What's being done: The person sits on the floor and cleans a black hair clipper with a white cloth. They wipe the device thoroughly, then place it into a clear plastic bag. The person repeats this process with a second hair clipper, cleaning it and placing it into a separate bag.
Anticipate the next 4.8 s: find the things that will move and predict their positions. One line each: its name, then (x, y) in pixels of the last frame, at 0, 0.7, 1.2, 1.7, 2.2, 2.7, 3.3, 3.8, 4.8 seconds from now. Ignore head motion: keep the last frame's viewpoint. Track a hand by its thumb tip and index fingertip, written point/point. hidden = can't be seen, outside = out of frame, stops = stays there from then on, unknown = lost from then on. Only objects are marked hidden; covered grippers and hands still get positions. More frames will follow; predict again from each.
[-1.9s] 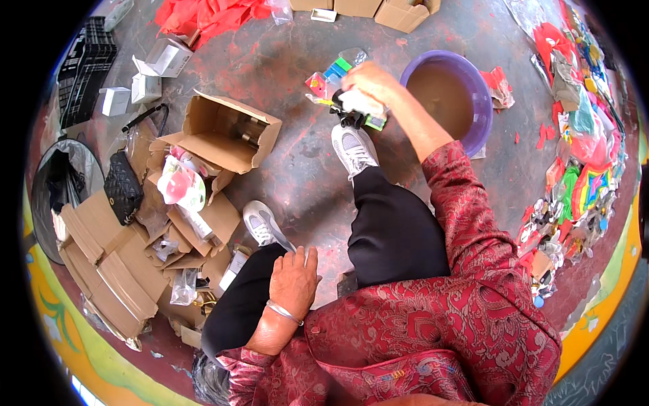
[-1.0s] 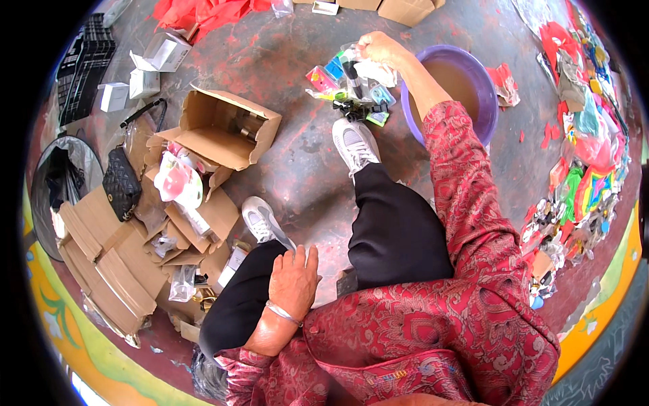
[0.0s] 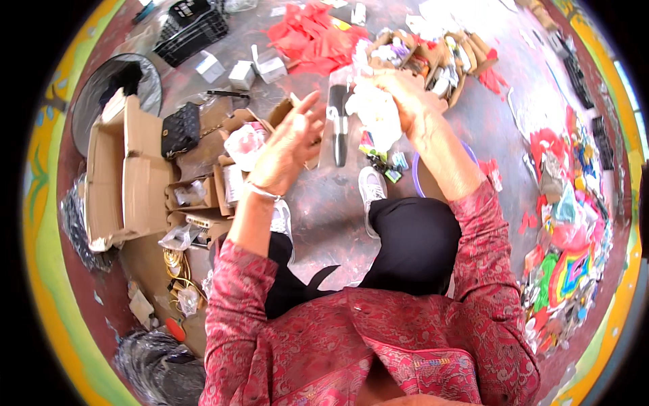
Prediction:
black brush in clear plastic bag: (339, 117) (311, 160) (307, 138) (311, 155) (300, 185) (304, 200) (294, 204) (313, 161) (304, 197)
white cloth: (376, 114) (334, 100) (346, 150) (366, 155) (344, 152) (318, 135) (349, 164) (337, 156) (327, 141)
left hand: (306, 120)/(318, 102) (315, 183)/(324, 127) (313, 146)/(324, 130) (316, 181)/(330, 152) (306, 146)/(316, 131) (319, 170)/(332, 148) (318, 164)/(328, 152) (317, 159)/(312, 117) (307, 171)/(318, 138)
right hand: (358, 77)/(355, 84) (334, 76)/(337, 72) (319, 106)/(325, 112) (331, 115)/(318, 106) (323, 114)/(321, 109) (316, 111)/(312, 94) (317, 141)/(319, 137) (319, 118)/(321, 122) (318, 107)/(314, 100)

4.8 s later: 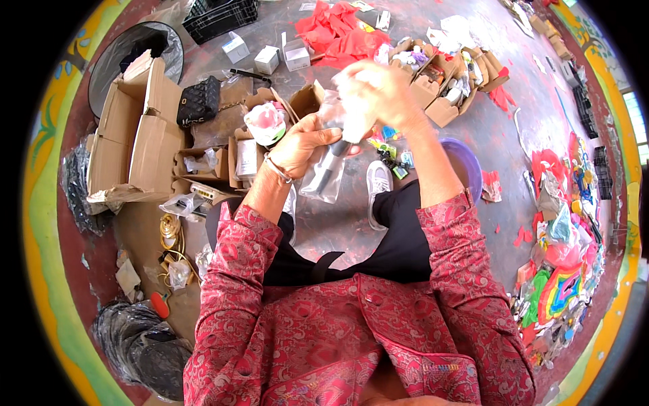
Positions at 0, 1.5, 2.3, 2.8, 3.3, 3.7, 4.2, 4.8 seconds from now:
black brush in clear plastic bag: (332, 155) (324, 140) (329, 145) (329, 148) (328, 145) (329, 148) (347, 161) (327, 148)
white cloth: (357, 112) (365, 124) (365, 124) (353, 135) (355, 134) (355, 138) (322, 128) (356, 142)
left hand: (338, 132)/(349, 109) (334, 143)/(343, 117) (334, 123)/(345, 113) (313, 104)/(326, 107) (336, 123)/(341, 117) (316, 106)/(327, 110) (309, 107)/(324, 101) (311, 105)/(325, 111)
right hand: (354, 80)/(350, 75) (350, 92)/(352, 98) (349, 97)/(352, 101) (334, 108)/(335, 113) (341, 103)/(343, 110) (339, 104)/(340, 113) (323, 105)/(320, 97) (331, 114)/(342, 126)

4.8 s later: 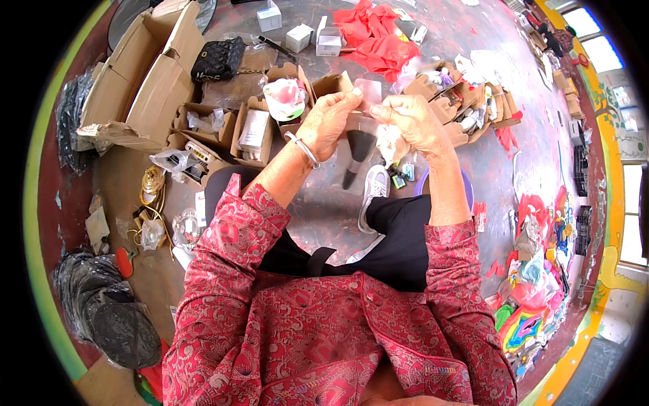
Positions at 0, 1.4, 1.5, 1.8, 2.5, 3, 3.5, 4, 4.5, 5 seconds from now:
black brush in clear plastic bag: (360, 140) (359, 134) (362, 135) (362, 135) (364, 141) (360, 139) (358, 133) (365, 138) (392, 67) (334, 60)
white cloth: (391, 143) (402, 143) (402, 143) (410, 140) (407, 104) (426, 102) (424, 101) (416, 141) (409, 109) (373, 123)
left hand: (357, 93)/(367, 104) (364, 106)/(373, 102) (367, 109)/(374, 105) (369, 110)/(377, 108) (375, 107)/(383, 110) (371, 102)/(383, 100) (362, 88)/(377, 93) (368, 98)/(372, 114) (350, 83)/(379, 100) (354, 70)/(365, 60)
right hand: (376, 109)/(382, 123) (389, 120)/(382, 105) (390, 120)/(384, 107) (403, 103)/(401, 108) (419, 83)/(424, 79) (433, 86)/(434, 85) (419, 83)/(430, 86) (399, 116)/(402, 119) (427, 74)/(422, 77) (371, 91)/(366, 92)

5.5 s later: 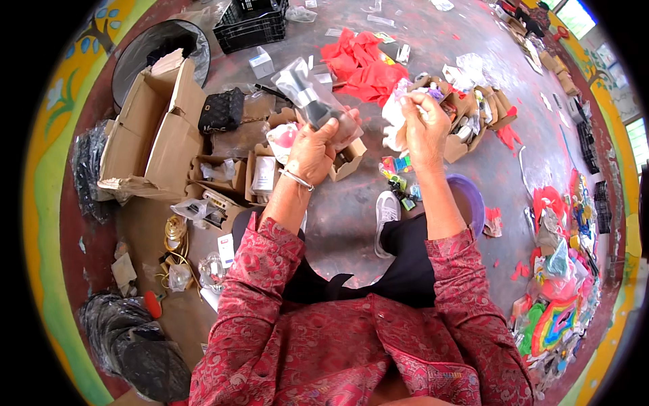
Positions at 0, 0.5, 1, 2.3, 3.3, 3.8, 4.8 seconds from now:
black brush in clear plastic bag: (315, 105) (352, 126) (365, 141) (364, 148) (357, 152) (360, 169) (353, 175)
white cloth: (396, 120) (408, 114) (395, 148) (427, 110) (394, 156) (415, 126) (409, 124)
left hand: (335, 117)/(343, 108) (362, 150)/(376, 147) (370, 163)/(375, 152) (367, 162)/(373, 145) (366, 168)/(370, 155) (373, 165)/(378, 149) (367, 183)/(376, 160)
right hand: (401, 101)/(401, 100) (404, 104)/(407, 105) (391, 106)/(387, 121) (423, 100)/(428, 97) (380, 118)/(379, 132) (421, 95)/(415, 100) (410, 102)/(417, 102)

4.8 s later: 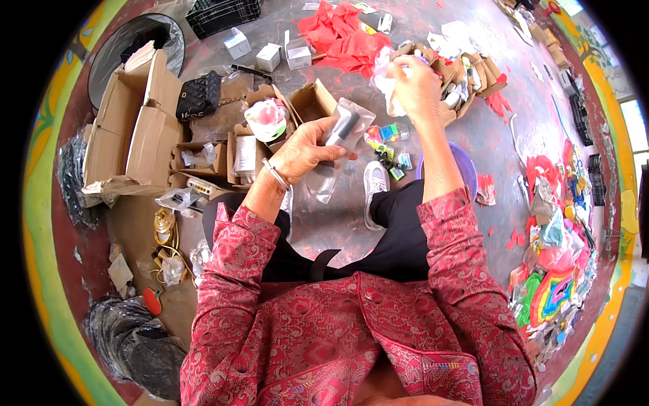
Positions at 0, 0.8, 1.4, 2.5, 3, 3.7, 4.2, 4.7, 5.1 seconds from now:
black brush in clear plastic bag: (333, 145) (300, 115) (293, 93) (291, 95) (293, 95) (302, 92) (296, 85) (304, 91) (301, 88)
white cloth: (391, 89) (375, 134) (352, 129) (348, 135) (355, 137) (367, 138) (356, 125) (365, 133) (369, 147)
left hand: (347, 153)/(357, 127) (298, 97)/(298, 89) (281, 78)/(289, 63) (267, 75)/(283, 59) (287, 80)/(309, 69) (311, 92)/(313, 90) (309, 86)/(314, 86) stops
right hand: (390, 65)/(399, 65) (355, 99)/(348, 85) (340, 105)/(337, 92) (338, 111)/(338, 108) (347, 104)/(343, 95) (354, 101)/(353, 92) (348, 99)/(354, 75) (355, 93)/(352, 84) (348, 108)/(347, 108)

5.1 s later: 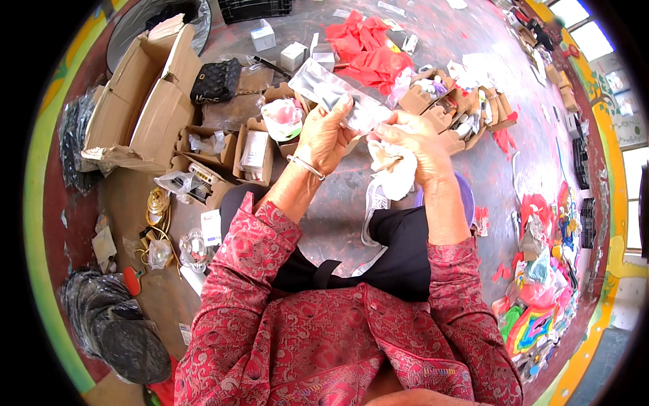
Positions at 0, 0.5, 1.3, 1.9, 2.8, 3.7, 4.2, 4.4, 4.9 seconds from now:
black brush in clear plastic bag: (338, 97) (337, 98) (337, 102) (334, 102) (330, 112) (338, 106) (331, 107) (329, 103) (355, 93)
white cloth: (393, 167) (378, 164) (381, 155) (382, 155) (382, 160) (387, 158) (380, 160) (379, 161) (382, 149)
left hand: (348, 98)/(351, 99) (353, 103)/(356, 102) (350, 107)/(357, 107) (353, 113)/(359, 110) (355, 124)/(358, 112) (344, 111)/(348, 106) (355, 114)/(350, 103) (356, 116)/(352, 107) (354, 113)/(355, 117)

